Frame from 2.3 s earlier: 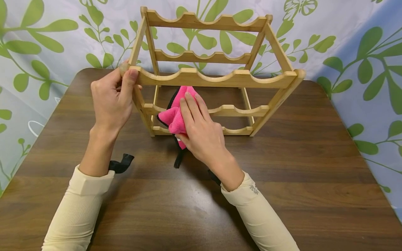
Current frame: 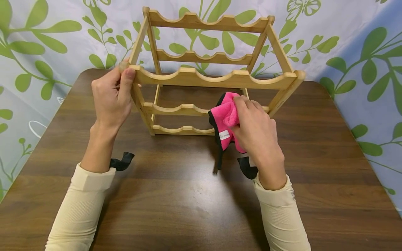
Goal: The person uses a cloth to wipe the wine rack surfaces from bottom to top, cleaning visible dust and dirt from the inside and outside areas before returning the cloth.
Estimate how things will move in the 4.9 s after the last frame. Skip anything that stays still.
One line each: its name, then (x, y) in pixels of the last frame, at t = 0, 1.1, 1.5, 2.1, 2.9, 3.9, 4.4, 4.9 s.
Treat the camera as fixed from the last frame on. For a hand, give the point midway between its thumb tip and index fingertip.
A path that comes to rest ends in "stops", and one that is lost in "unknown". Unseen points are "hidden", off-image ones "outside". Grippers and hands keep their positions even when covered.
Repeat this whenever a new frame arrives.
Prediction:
pink cloth with black trim: (227, 119) (224, 108) (199, 78) (152, 76) (155, 72) (179, 80) (190, 82) (196, 85)
right hand: (235, 113) (233, 99) (208, 84) (147, 91) (156, 76) (190, 74) (202, 76) (209, 80)

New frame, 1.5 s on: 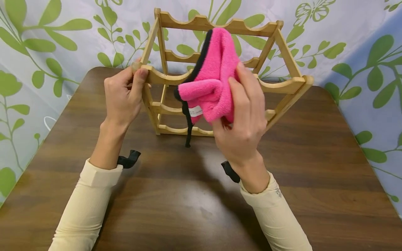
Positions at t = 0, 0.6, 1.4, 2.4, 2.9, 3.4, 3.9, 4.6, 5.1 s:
pink cloth with black trim: (212, 80) (164, 76) (167, 73) (190, 81) (200, 83) (207, 86) (219, 87) (234, 90) (253, 97)
right hand: (221, 86) (158, 90) (168, 76) (201, 75) (213, 78) (220, 82) (230, 80) (249, 80) (267, 82)

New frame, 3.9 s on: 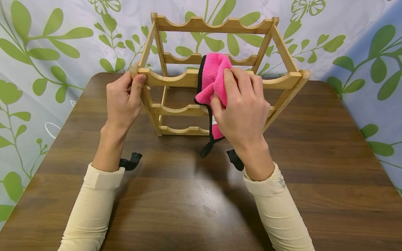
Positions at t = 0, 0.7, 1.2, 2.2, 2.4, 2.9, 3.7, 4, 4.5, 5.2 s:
pink cloth with black trim: (214, 85) (229, 87) (248, 94) (228, 97) (198, 106) (186, 118) (187, 127) (182, 117) (182, 122) (182, 124)
right hand: (225, 78) (243, 77) (261, 78) (247, 92) (212, 105) (189, 113) (195, 111) (194, 107) (194, 107) (190, 113)

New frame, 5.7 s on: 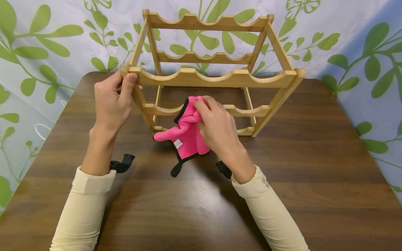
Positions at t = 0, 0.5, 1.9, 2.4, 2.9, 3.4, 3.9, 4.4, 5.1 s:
pink cloth with black trim: (188, 130) (196, 131) (231, 131) (241, 109) (280, 63) (227, 88) (223, 86) (232, 93) (258, 73)
right hand: (201, 110) (209, 111) (249, 113) (266, 92) (298, 40) (235, 66) (231, 67) (246, 69) (274, 65)

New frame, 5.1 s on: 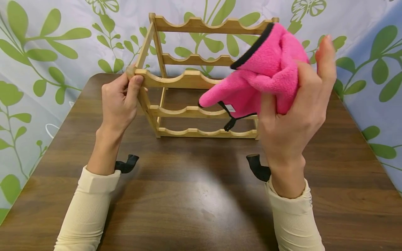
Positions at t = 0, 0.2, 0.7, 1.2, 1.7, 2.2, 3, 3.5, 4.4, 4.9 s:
pink cloth with black trim: (264, 75) (210, 73) (161, 94) (160, 96) (163, 96) (180, 93) (194, 94) (206, 95) (235, 93) (247, 94)
right hand: (280, 67) (233, 62) (170, 83) (168, 76) (177, 74) (194, 73) (208, 81) (223, 76) (253, 75) (268, 82)

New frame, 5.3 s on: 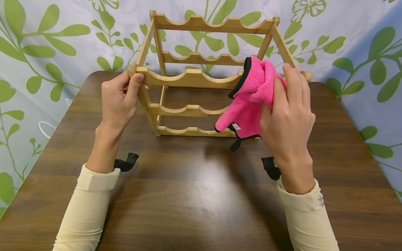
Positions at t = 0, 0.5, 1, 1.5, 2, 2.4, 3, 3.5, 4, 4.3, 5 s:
pink cloth with black trim: (253, 96) (184, 120) (167, 123) (164, 126) (168, 126) (177, 124) (199, 128) (207, 129) (216, 126) (227, 126) (238, 133)
right hand: (273, 82) (195, 114) (175, 105) (173, 108) (177, 110) (190, 109) (213, 113) (221, 114) (234, 112) (245, 116) (253, 125)

